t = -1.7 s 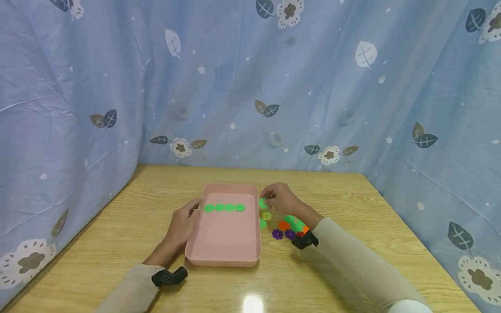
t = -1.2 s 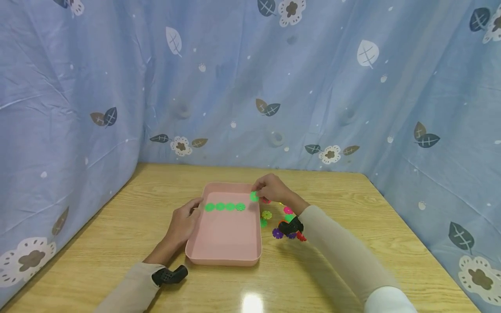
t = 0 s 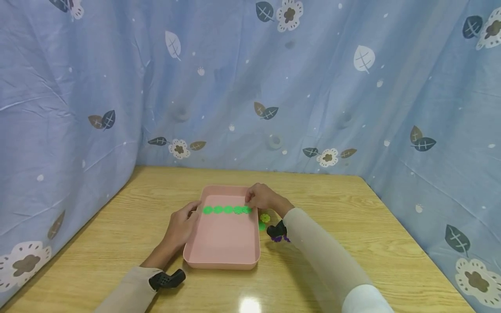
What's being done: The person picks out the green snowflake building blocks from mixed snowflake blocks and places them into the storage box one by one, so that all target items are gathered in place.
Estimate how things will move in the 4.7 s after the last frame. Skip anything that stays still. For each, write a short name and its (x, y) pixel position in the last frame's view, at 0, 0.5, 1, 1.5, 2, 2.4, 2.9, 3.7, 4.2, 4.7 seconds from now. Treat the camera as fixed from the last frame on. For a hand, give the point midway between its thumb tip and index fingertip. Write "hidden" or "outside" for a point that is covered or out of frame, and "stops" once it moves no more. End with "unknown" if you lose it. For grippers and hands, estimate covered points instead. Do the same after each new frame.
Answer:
green snowflake block: (262, 226) (262, 226) (262, 226) (262, 226) (262, 226) (262, 226) (262, 226) (263, 226) (264, 209) (260, 192)
right hand: (247, 206) (248, 210) (249, 199) (260, 206) (265, 224) (264, 227) (263, 228) (268, 225) (269, 209) (263, 192)

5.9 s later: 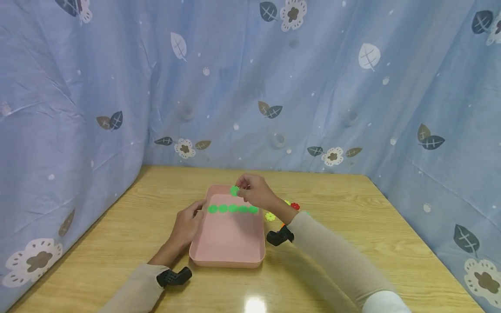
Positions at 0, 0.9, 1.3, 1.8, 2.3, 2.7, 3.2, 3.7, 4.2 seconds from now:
green snowflake block: (234, 191) (221, 205) (216, 215) (214, 216) stops
right hand: (237, 192) (223, 205) (218, 213) (218, 213) (218, 210) (216, 212) (221, 209) (245, 194) (267, 194)

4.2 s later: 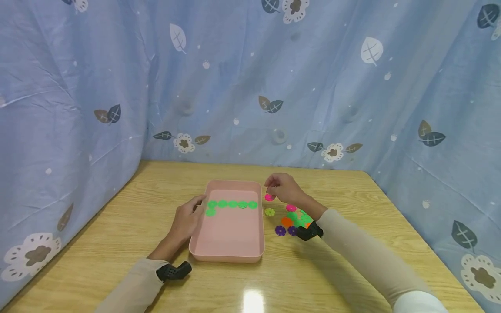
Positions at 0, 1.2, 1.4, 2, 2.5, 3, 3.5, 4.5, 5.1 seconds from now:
green snowflake block: hidden hidden (303, 210) (302, 213) (300, 212) (299, 211) (297, 208) (267, 200) (249, 197)
right hand: (268, 189) (297, 207) (297, 212) (302, 216) (301, 215) (301, 214) (299, 208) (267, 199) (249, 197)

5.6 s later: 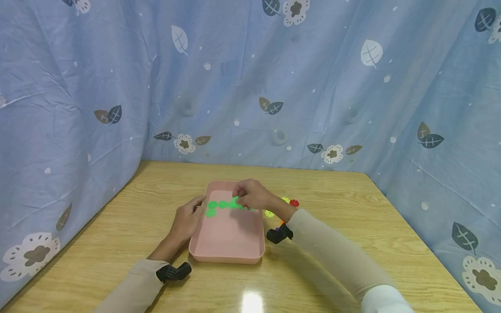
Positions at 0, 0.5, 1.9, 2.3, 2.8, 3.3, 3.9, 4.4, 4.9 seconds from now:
green snowflake block: (236, 201) (228, 207) (223, 216) stops
right hand: (236, 201) (229, 207) (225, 218) (224, 216) (225, 212) (245, 201) (270, 201) (287, 208) (294, 222)

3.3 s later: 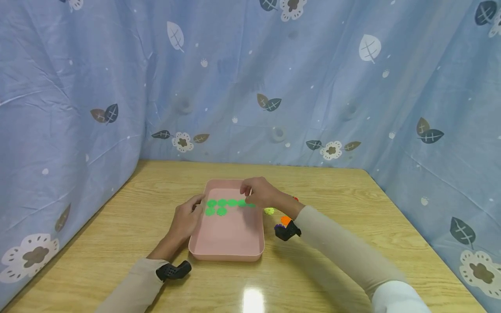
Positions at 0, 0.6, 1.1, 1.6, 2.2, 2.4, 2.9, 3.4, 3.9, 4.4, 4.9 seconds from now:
green snowflake block: (291, 214) (291, 214) (291, 214) (291, 214) (292, 217) (291, 216) (291, 217) (290, 217) (289, 217) (289, 215) (277, 205)
right hand: (244, 199) (269, 199) (286, 205) (293, 219) (295, 220) (294, 219) (294, 219) (294, 219) (292, 220) (291, 218) (278, 206)

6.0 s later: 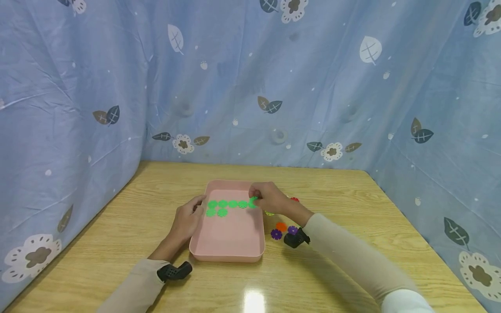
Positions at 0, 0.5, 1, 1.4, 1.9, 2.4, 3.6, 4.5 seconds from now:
green snowflake block: (254, 201) (245, 202) (239, 206) (235, 210) stops
right hand: (254, 202) (246, 202) (240, 205) (237, 208) (237, 209) (238, 204) (254, 196) (291, 206)

